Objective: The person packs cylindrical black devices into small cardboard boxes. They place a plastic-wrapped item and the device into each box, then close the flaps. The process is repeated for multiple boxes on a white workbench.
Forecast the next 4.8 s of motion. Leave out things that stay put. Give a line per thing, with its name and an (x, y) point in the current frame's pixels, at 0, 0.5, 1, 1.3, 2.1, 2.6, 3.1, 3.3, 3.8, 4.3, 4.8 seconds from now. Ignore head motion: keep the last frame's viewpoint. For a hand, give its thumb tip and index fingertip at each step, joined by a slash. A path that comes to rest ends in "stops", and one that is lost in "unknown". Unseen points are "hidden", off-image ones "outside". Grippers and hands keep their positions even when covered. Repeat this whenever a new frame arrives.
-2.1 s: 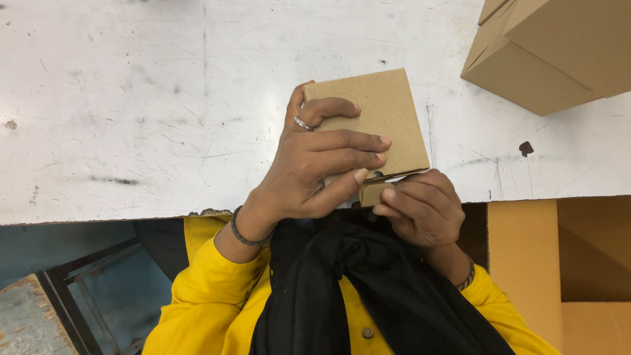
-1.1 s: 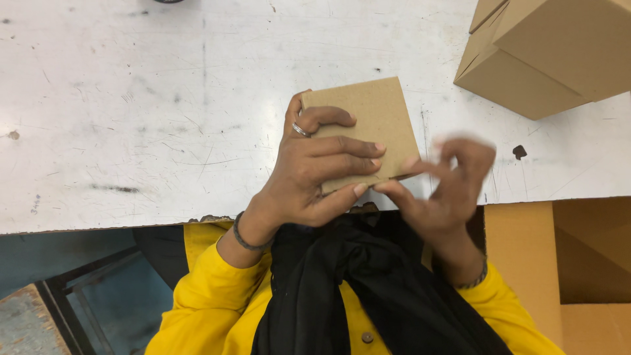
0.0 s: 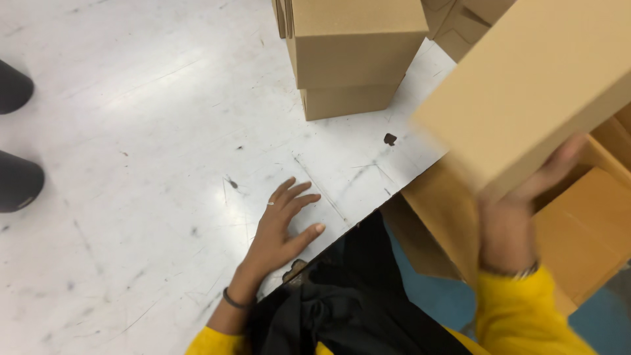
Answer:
small cardboard box: (357, 41) (357, 41) (357, 41) (353, 47) (230, 151) (266, 290) (235, 261) (235, 243) (245, 234) (226, 220) (227, 210)
left hand: (323, 229)/(318, 199) (324, 206)/(318, 191) (321, 205)/(315, 193) (300, 203)/(290, 178) (215, 248)/(140, 212) outside/(166, 307) outside (267, 351)/outside (237, 322)/(198, 309) outside outside

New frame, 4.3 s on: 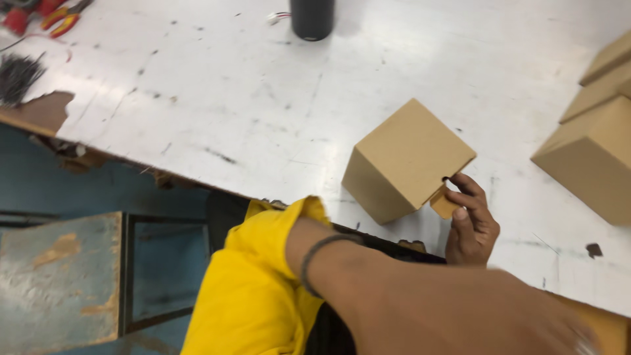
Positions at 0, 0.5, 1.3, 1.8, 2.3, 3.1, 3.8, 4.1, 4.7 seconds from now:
small cardboard box: (406, 163) (403, 161) (395, 164) (398, 150) (413, 156) (428, 153) (435, 147) (432, 144) (428, 156)
clear plastic bag: hidden hidden hidden (405, 136) (420, 137) (457, 139) (442, 147) (445, 138) (437, 150)
left hand: outside outside (420, 183)/(460, 127) (358, 84)/(362, 72) (443, 165)/(419, 161) (446, 172)/(422, 162) (424, 204)/(425, 148) (422, 199)/(379, 144) (417, 208)/(414, 166)
right hand: (458, 209)/(449, 196) (445, 212)/(442, 198) (415, 204)/(416, 208) (424, 201)/(421, 202) (462, 226)/(452, 204) (443, 169)/(471, 83) (516, 144)/(501, 107) (522, 153)/(487, 125) (510, 173)/(464, 147)

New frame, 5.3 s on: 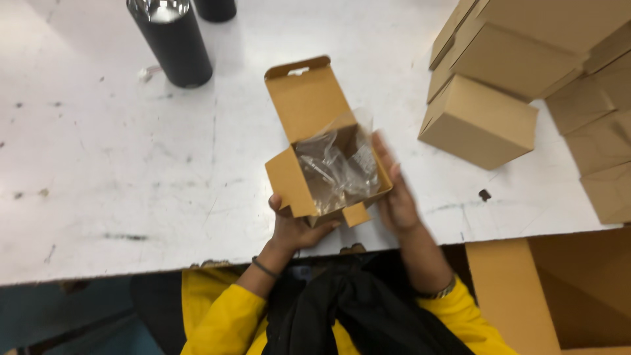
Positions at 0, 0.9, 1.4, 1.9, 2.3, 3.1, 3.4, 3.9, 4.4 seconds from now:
small cardboard box: (333, 176) (334, 192) (329, 207) (325, 215) (336, 209) stops
black cylindrical device: (172, 41) (172, 41) (172, 41) (172, 41) (172, 41) (198, 60) outside (538, 141) (502, 159)
clear plastic bag: (337, 170) (341, 190) (335, 207) (334, 213) (341, 210) (351, 206) (351, 206) (351, 206) (347, 212)
left hand: (335, 226)/(323, 192) (350, 167)/(332, 172) (335, 171)/(331, 143) (290, 190)/(310, 191) (286, 178)/(300, 99) (211, 47)/(199, 3) (222, 30)/outside (422, 152)/(465, 213) (323, 183)/(302, 178)
right hand: (398, 166)/(378, 140) (374, 209)/(373, 207) (371, 244)/(359, 237) (374, 226)/(338, 159) (384, 223)/(350, 128) (439, 144)/(456, 91) (469, 107)/(460, 78) outside/(617, 58) (487, 258)/(581, 152)

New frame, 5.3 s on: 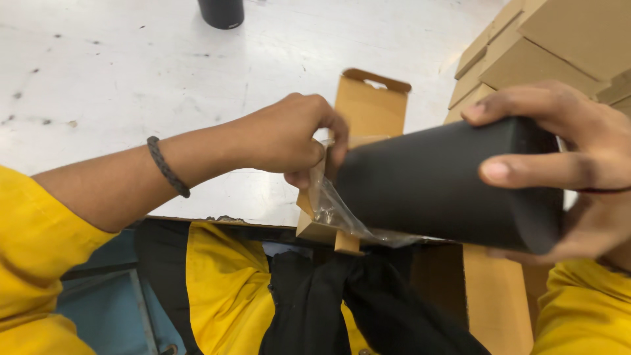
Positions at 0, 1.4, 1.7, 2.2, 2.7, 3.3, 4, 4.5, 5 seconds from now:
small cardboard box: (350, 187) (350, 187) (350, 187) (374, 178) (373, 179) (370, 175) (384, 171) (379, 187) (374, 186)
black cylindrical device: (449, 185) (372, 161) (367, 168) (379, 183) (380, 188) stops
clear plastic bag: (340, 202) (367, 181) (371, 176) (392, 196) (400, 211) (399, 211) (392, 182) (385, 190) (377, 195)
left hand: (309, 154)/(340, 143) (342, 165)/(344, 116) (356, 211)/(349, 183) (372, 223)/(361, 219) (377, 225)/(361, 222) (380, 222)/(365, 219) (381, 214)/(379, 196) (369, 193)/(384, 179) (384, 171)/(378, 164)
right hand: (487, 250)/(483, 169) (364, 130)/(365, 88) (375, 133)/(371, 105) (354, 161)/(344, 147) (364, 159)/(351, 149) (346, 163)/(355, 154) (442, 220)/(418, 118) (405, 184)/(388, 104) (386, 211)/(390, 134)

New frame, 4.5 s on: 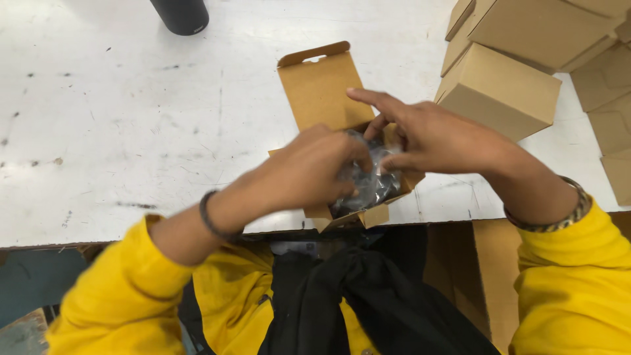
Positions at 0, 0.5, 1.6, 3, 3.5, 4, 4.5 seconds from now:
small cardboard box: (355, 177) (346, 178) (348, 159) (361, 150) (356, 152) stops
clear plastic bag: (367, 177) (356, 185) (364, 163) hidden hidden hidden hidden
left hand: (345, 186)/(359, 169) (359, 160)/(352, 154) (360, 213)/(350, 183) (329, 180)/(335, 143) (351, 190)/(337, 156) stops
right hand: (383, 170)/(350, 88) (365, 203)/(352, 122) (383, 164)/(375, 137) (373, 190)/(435, 139) (353, 212)/(392, 166) (386, 186)/(393, 168) (361, 193)/(389, 166)

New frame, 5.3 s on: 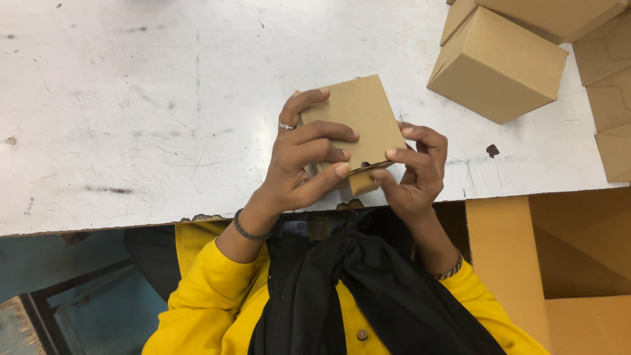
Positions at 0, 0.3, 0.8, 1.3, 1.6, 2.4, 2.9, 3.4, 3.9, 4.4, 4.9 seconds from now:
small cardboard box: (350, 130) (354, 130) (353, 130) (353, 155) (452, 177) hidden hidden hidden hidden hidden hidden
small cardboard box: (498, 65) (498, 65) (498, 65) (498, 65) (498, 65) (498, 65) (468, 71) (352, 132) (325, 141) stops
left hand: (347, 168)/(340, 163) (345, 168)/(350, 155) (347, 169)/(351, 154) (359, 197)/(353, 176) (406, 218)/(417, 135) (411, 207)/(415, 161) (403, 186)/(404, 138) (301, 129)/(283, 100) (311, 81)/(311, 36) (286, 111)/(285, 77) (264, 99)/(286, 112)
right hand: (368, 173)/(391, 154) (368, 193)/(379, 189) (364, 175)/(418, 125) (356, 211)/(364, 136) (493, 206)/(497, 166) unknown

